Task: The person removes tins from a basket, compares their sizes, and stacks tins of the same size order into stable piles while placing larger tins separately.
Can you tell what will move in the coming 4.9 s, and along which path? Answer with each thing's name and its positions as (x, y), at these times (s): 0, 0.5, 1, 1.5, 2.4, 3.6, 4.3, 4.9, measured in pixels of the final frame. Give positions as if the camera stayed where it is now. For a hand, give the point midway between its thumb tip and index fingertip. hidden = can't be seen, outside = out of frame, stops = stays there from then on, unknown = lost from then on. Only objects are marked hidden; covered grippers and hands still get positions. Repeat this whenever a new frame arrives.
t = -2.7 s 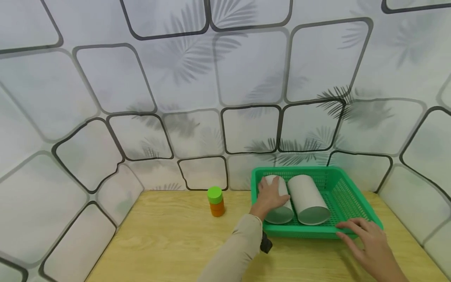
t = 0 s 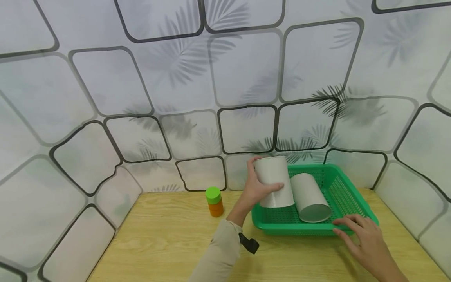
white cylindrical tin: (273, 182) (270, 177) (257, 176) (238, 181) (186, 185) (171, 192) (179, 196) (182, 199)
left hand: (271, 168) (260, 163) (246, 165) (225, 169) (179, 181) (169, 188) (178, 192) (183, 198)

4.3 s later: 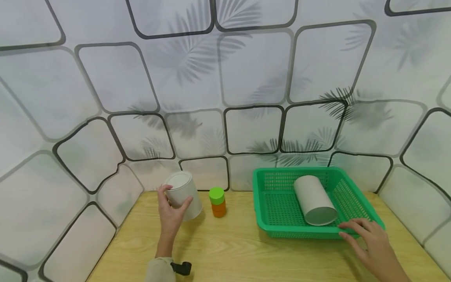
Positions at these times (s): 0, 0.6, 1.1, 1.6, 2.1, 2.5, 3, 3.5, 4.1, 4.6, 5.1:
left hand: (181, 192) (187, 197) (186, 199) (186, 198) (181, 190) (183, 186) (208, 189) (240, 189) (275, 188) (292, 184) (309, 182)

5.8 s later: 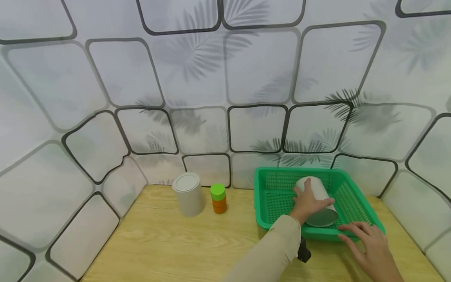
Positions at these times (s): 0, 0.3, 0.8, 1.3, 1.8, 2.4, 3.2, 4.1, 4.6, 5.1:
white cylindrical tin: (316, 201) (316, 201) (316, 202) (316, 205) (315, 190) (312, 178) (275, 188) (210, 207) (177, 210) (171, 216)
left hand: (319, 188) (318, 187) (316, 186) (316, 190) (315, 174) (310, 163) (271, 176) (207, 204) (176, 209) (170, 214)

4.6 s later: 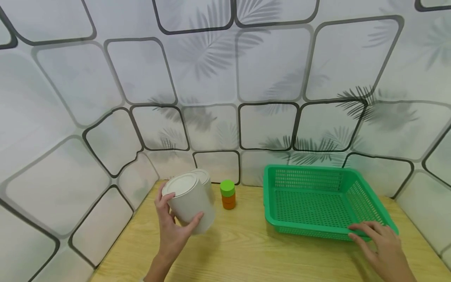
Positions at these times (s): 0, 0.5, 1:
white cylindrical tin: (189, 204) (183, 209) (185, 217)
left hand: (188, 203) (182, 208) (187, 212)

